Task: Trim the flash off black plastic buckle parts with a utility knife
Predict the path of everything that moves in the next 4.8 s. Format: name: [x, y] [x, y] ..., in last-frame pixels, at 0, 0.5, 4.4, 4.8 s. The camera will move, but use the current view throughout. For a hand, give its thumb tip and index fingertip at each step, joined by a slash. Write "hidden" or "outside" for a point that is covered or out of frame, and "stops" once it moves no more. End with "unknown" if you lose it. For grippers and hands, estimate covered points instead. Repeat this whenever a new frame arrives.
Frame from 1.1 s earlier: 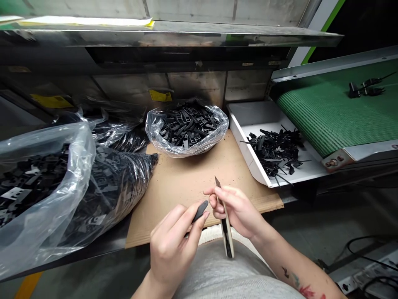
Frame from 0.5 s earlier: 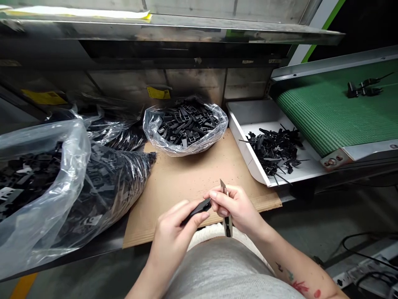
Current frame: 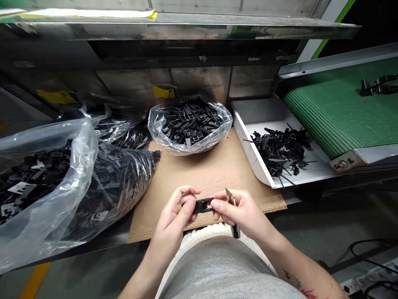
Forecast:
utility knife: [234, 213] [219, 202] [279, 131] [216, 188]
long black buckle part: [203, 205] [194, 200] hidden hidden
black plastic sprue runner: hidden hidden [250, 138] [201, 178]
wide black buckle part: hidden hidden [238, 154] [193, 196]
small black buckle clip: hidden hidden [233, 133] [188, 186]
left hand: [196, 196]/[196, 194] [197, 195]/[202, 194] [184, 192]/[186, 191] [190, 201]/[191, 193]
right hand: [211, 203]/[208, 209] [214, 208]/[205, 196] [256, 130]/[254, 135] [190, 189]/[192, 184]

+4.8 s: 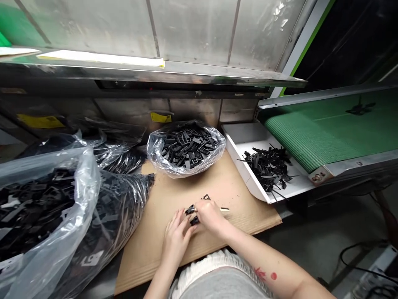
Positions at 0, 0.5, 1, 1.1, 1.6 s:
utility knife: [218, 209] [221, 205] [233, 195] [231, 204] [242, 227]
black plastic sprue runner: [204, 200] [208, 200] [229, 178] [234, 177] [234, 177]
wide black buckle part: [195, 221] [198, 217] [206, 213] [209, 215] [208, 226]
left hand: [192, 226]/[192, 218] [195, 222]/[197, 216] [208, 216]/[208, 211] [210, 219]/[209, 212] [209, 234]/[211, 222]
right hand: [192, 212]/[193, 208] [202, 201]/[202, 197] [226, 192]/[224, 183] [227, 204]/[220, 197] [224, 229]/[214, 229]

